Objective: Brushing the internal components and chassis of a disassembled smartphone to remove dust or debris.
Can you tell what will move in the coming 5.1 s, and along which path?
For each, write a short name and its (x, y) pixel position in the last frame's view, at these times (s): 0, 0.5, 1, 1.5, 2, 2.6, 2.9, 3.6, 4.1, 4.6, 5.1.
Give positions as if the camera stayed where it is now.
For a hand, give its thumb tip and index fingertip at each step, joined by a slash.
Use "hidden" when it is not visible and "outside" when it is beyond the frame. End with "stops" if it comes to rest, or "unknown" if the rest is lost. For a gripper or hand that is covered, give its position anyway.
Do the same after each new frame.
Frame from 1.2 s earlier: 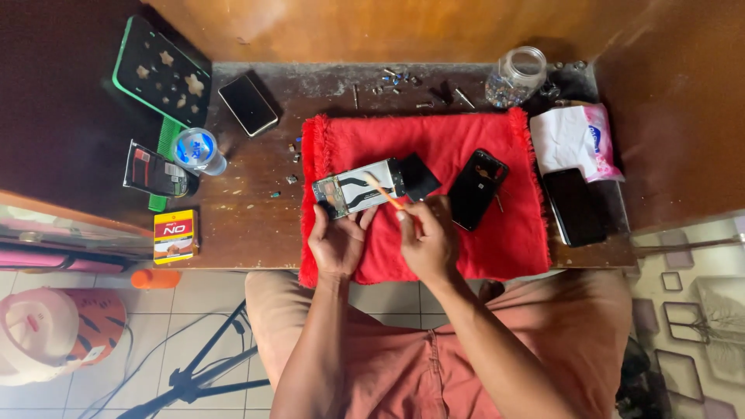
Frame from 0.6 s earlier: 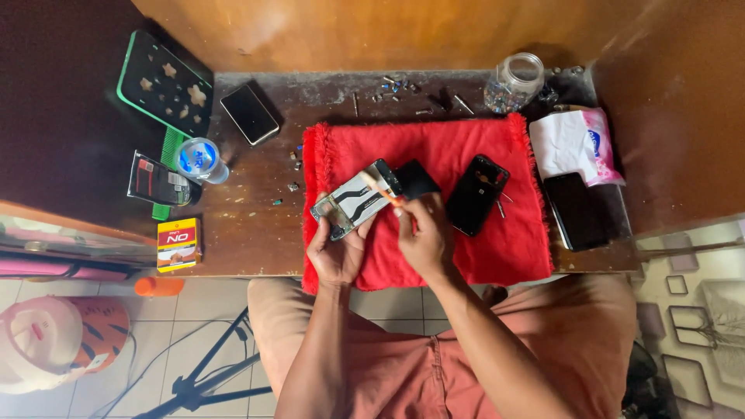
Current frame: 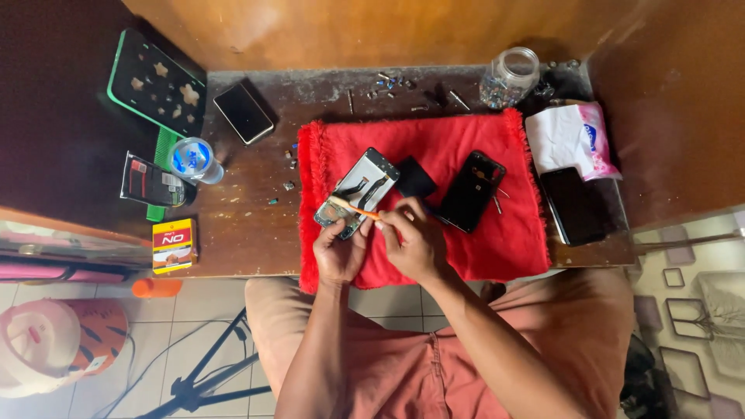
orange toothbrush: (364, 213) (397, 182) (379, 202) (393, 191) (405, 184) (413, 195) (413, 207) (384, 239) (406, 217) (394, 232) (418, 201)
left hand: (346, 222)/(341, 201) (353, 219)/(347, 201) (355, 218)/(350, 203) (353, 218)/(349, 203) (352, 218)/(349, 198) (347, 214)/(346, 206) (339, 212)/(340, 207) (341, 220)/(341, 220) (340, 212)/(340, 204) (344, 220)/(344, 206) (347, 218)/(345, 198)
right hand: (381, 222)/(380, 219) (408, 193)/(409, 195) (392, 214)/(393, 215) (407, 204)/(405, 206) (414, 196)/(416, 195) (423, 207)/(424, 205) (423, 219)/(423, 219) (398, 249)/(398, 251) (415, 227)/(417, 228) (404, 242)/(407, 245) (429, 212)/(433, 212)

